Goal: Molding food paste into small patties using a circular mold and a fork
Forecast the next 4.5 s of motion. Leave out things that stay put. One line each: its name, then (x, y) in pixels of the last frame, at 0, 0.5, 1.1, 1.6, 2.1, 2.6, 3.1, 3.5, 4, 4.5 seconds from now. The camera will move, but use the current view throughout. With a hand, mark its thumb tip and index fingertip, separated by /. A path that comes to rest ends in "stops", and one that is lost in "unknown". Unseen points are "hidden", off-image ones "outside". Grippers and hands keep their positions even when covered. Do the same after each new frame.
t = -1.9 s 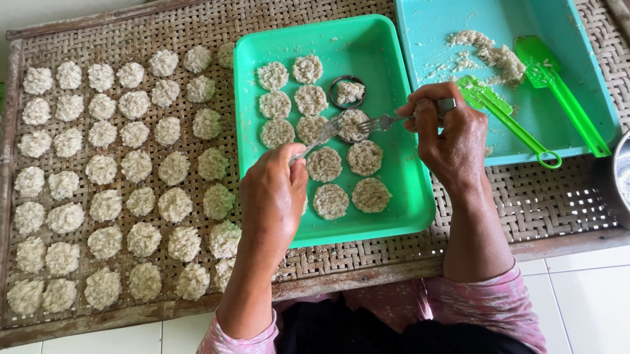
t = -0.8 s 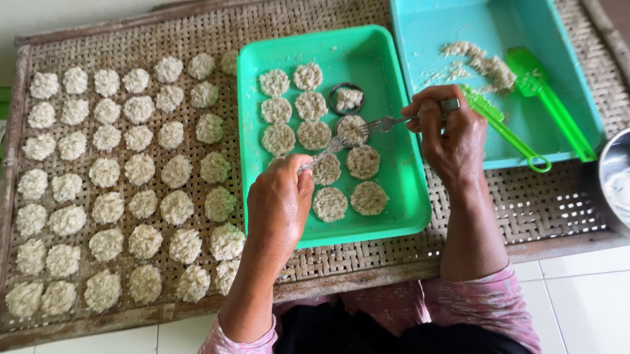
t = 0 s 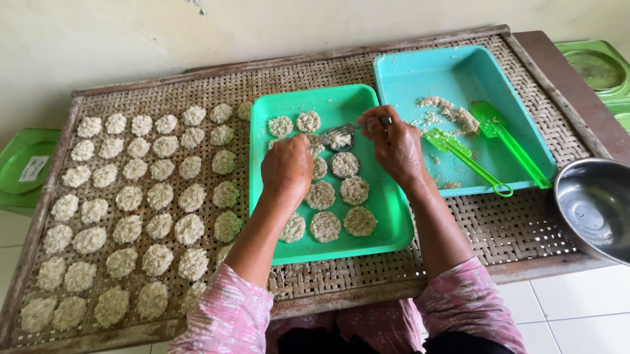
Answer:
metal fork: (359, 126) (373, 126) (374, 127) (379, 130) (376, 136) (371, 132) (365, 130) stops
left hand: (305, 154)/(307, 151) (309, 147)/(312, 143) (316, 150)/(320, 144) (312, 156)/(315, 151) (307, 161)/(311, 156) (301, 160)/(304, 155) (309, 152)/(313, 147) (296, 148)/(300, 143) (297, 156)/(299, 151) (302, 154)/(306, 148)
right hand: (373, 122)/(365, 119) (390, 122)/(383, 120) (389, 126)/(381, 122) (395, 125)/(389, 123) (393, 130)/(385, 129) (386, 129)/(379, 127) (382, 129)/(374, 128) (381, 128)/(373, 126) stops

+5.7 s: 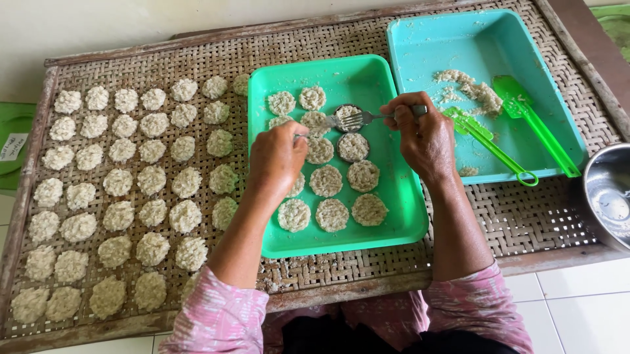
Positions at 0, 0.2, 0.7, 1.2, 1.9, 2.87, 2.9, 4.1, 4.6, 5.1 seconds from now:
metal fork: (316, 129) (308, 124) (318, 132) (328, 128) (321, 129) (316, 124) (317, 123) (310, 220) (258, 240) (248, 246)
metal fork: (382, 116) (380, 116) (375, 117) (393, 108) (387, 113) (383, 105) (385, 106) (320, 225) (216, 274) (226, 284)
left hand: (301, 140)/(306, 133) (295, 138)/(299, 130) (305, 145)/(309, 140) (318, 142)/(321, 135) (312, 142)/(316, 135) (304, 138)/(309, 132) (305, 138)/(309, 131) (298, 242)/(310, 232) (224, 287)/(256, 277) (240, 285)/(240, 285)
right hand: (401, 105)/(391, 108) (399, 106)/(390, 108) (394, 111)/(383, 112) (411, 103)/(402, 103) (408, 106)/(399, 105) (404, 100)/(394, 100) (405, 101)/(396, 100) (330, 225)/(316, 231) (237, 333)/(214, 320) (324, 154)/(313, 124)

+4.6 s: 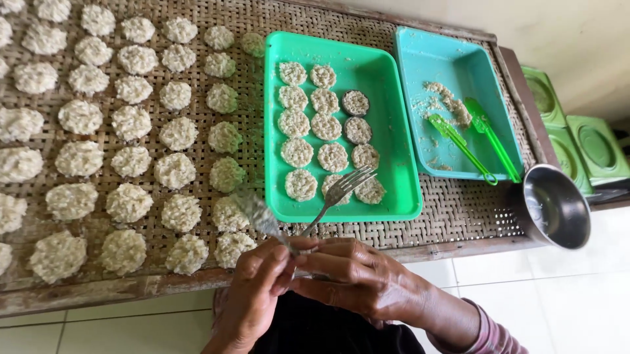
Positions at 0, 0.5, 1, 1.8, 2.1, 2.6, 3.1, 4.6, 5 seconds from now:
metal fork: (323, 211) (304, 216) (331, 240) (326, 240) (324, 241) (325, 241) (329, 238) (344, 240) (341, 246)
metal fork: (281, 238) (271, 253) (291, 283) (289, 283) (291, 283) (292, 283) (295, 283) (308, 285) (299, 292)
metal ring mold: (357, 131) (357, 131) (357, 131) (357, 131) (357, 131) (357, 131) (367, 144) (368, 87) (368, 87)
left hand: (284, 254)/(310, 249) (290, 255)/(290, 255) (310, 278)/(313, 263) (307, 283)/(310, 262) (308, 277)/(309, 262) (310, 281)/(308, 263) (310, 281)/(309, 262) (323, 270)/(322, 258) (325, 272)/(321, 268)
right hand: (314, 299)/(293, 283) (376, 145)/(375, 115) (352, 158)/(365, 123) (354, 159)/(364, 116) (359, 159)/(363, 118) (355, 160)/(365, 112) (365, 139)/(362, 123) (380, 78)/(385, 75) (491, 148)/(499, 147)

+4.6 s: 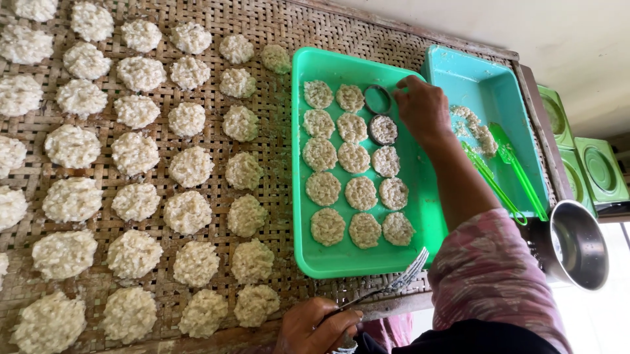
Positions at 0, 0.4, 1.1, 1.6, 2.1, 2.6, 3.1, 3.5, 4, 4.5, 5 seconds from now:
metal fork: (379, 291) (370, 291) (366, 270) (360, 274) (357, 277) (360, 267) (421, 134) (394, 104) (387, 100) (396, 103) (396, 91)
metal fork: (345, 347) (330, 351) (317, 322) (312, 327) (312, 330) (321, 319) (394, 152) (382, 111) (370, 111) (381, 110) (381, 98)
green spatula with loop handle: (494, 184) (494, 184) (534, 173) (514, 158) (506, 142) (537, 146) (473, 118) (443, 110) (447, 111) (469, 117) (508, 151)
lump of white food paste: (483, 138) (483, 138) (483, 138) (482, 129) (474, 111) (507, 102) (411, 87) (388, 93) (399, 93) (411, 101) (405, 106)
left hand: (358, 326)/(358, 315) (355, 323)/(351, 320) (345, 312)/(359, 301) (337, 321)/(354, 307) (344, 311)/(337, 324) (349, 321)/(355, 312) (403, 156)/(398, 170) (386, 119)/(385, 128) (376, 115)/(376, 123) (384, 116)/(383, 126) (383, 100)/(384, 109)
right hand: (400, 94)/(404, 89) (504, 171)/(508, 168) (536, 192)/(534, 196) (509, 175)/(510, 166) (500, 159)/(510, 143) (529, 166)/(538, 153) (477, 135)/(483, 121) (456, 125)/(453, 117) (451, 125)/(448, 116) (472, 134)/(471, 124) (511, 163)/(510, 152)

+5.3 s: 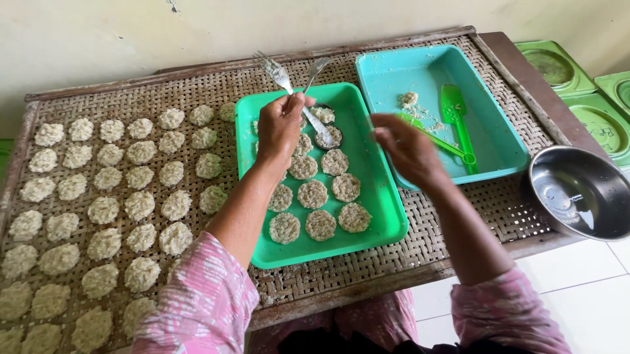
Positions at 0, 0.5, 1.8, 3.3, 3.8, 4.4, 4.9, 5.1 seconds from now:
metal fork: (309, 82) (322, 97) (297, 115) (301, 122) (291, 111) (290, 120) stops
metal fork: (295, 98) (372, 61) (377, 95) (357, 108) (345, 106) (341, 106) (344, 104) (344, 110)
left hand: (299, 98)/(312, 104) (315, 116)/(315, 119) (284, 124)/(286, 116) (287, 135)/(292, 129) (277, 125)/(282, 118) (280, 131)/(283, 126) stops
right hand: (379, 132)/(371, 120) (381, 94)/(371, 95) (390, 92)/(393, 89) (367, 107)/(359, 106) (359, 111)/(353, 110) (354, 112)/(347, 110) (356, 112)/(349, 110) (357, 115)/(351, 114)

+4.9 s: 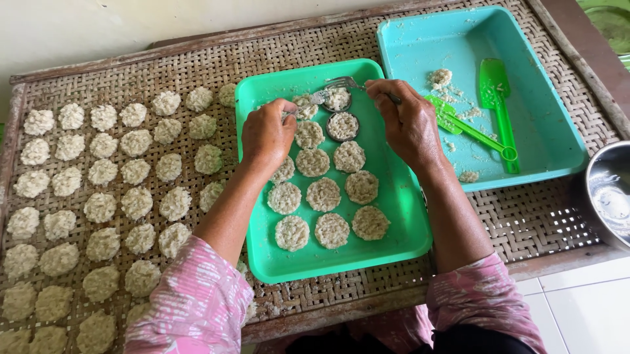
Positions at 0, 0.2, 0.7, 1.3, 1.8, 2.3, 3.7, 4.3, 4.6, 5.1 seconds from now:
metal fork: (301, 106) (301, 105) (305, 113) (312, 105) (313, 102) (303, 98) (310, 161) (302, 164) (308, 153) (312, 164)
metal fork: (364, 88) (364, 94) (371, 100) (372, 97) (374, 91) (493, 79) (386, 134) (392, 133) (387, 140) (394, 135)
left hand: (292, 121)/(297, 114) (290, 119)/(296, 110) (293, 127)/(298, 120) (300, 119)/(305, 111) (300, 118)/(305, 111) (289, 112)/(289, 105) (294, 171)/(297, 167) (287, 175)/(288, 167) (291, 164)/(292, 153) (297, 174)/(302, 168)
right hand: (378, 98)/(370, 95) (380, 102)/(372, 101) (389, 101)/(380, 100) (392, 98)/(382, 97) (389, 98)/(380, 94) (513, 79)/(506, 78) (408, 126)/(397, 125) (418, 122)/(408, 121) (412, 129)/(402, 130) (422, 121)/(409, 124)

